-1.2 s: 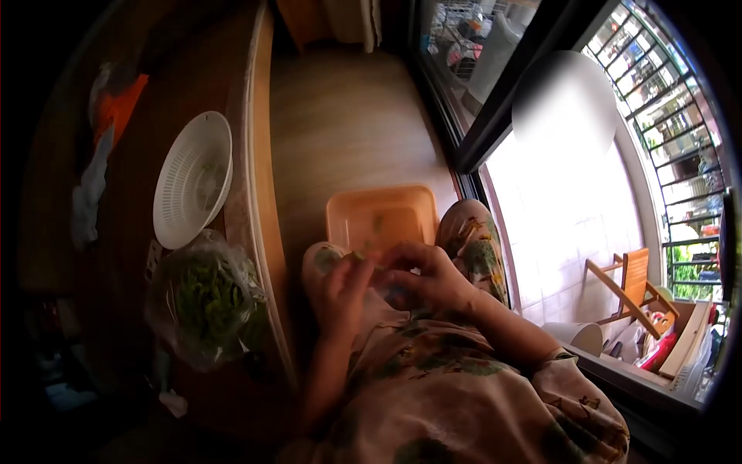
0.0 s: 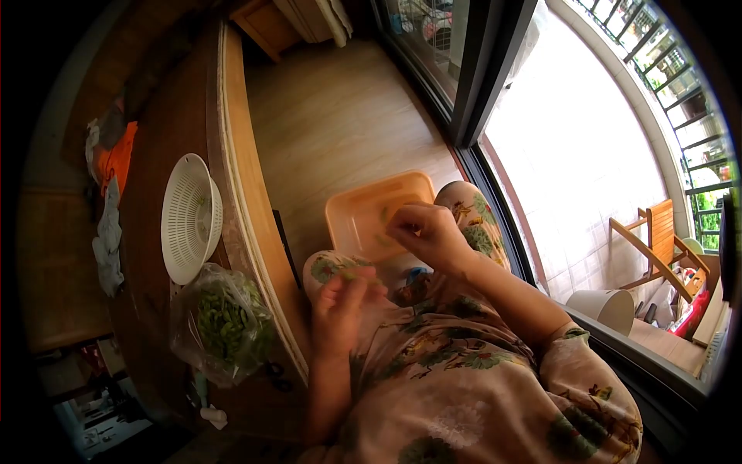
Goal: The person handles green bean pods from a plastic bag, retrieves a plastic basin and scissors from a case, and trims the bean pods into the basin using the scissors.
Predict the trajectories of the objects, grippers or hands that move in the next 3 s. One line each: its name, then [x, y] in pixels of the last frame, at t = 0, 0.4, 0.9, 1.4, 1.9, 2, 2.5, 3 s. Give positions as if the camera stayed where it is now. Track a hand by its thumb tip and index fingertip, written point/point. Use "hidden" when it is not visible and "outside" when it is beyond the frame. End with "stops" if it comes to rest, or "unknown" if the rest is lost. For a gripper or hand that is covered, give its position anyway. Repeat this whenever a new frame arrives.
green bean pod: [351, 276] [367, 270] [370, 263] [371, 266] [369, 267] [368, 267] [363, 266] [362, 265]
right hand: [398, 228]/[399, 227] [386, 229]/[381, 221] [381, 271]/[382, 263] [381, 275]/[385, 270] [382, 267]/[381, 270] [380, 269]/[380, 271] [376, 269]/[374, 270] [375, 265]/[376, 260]

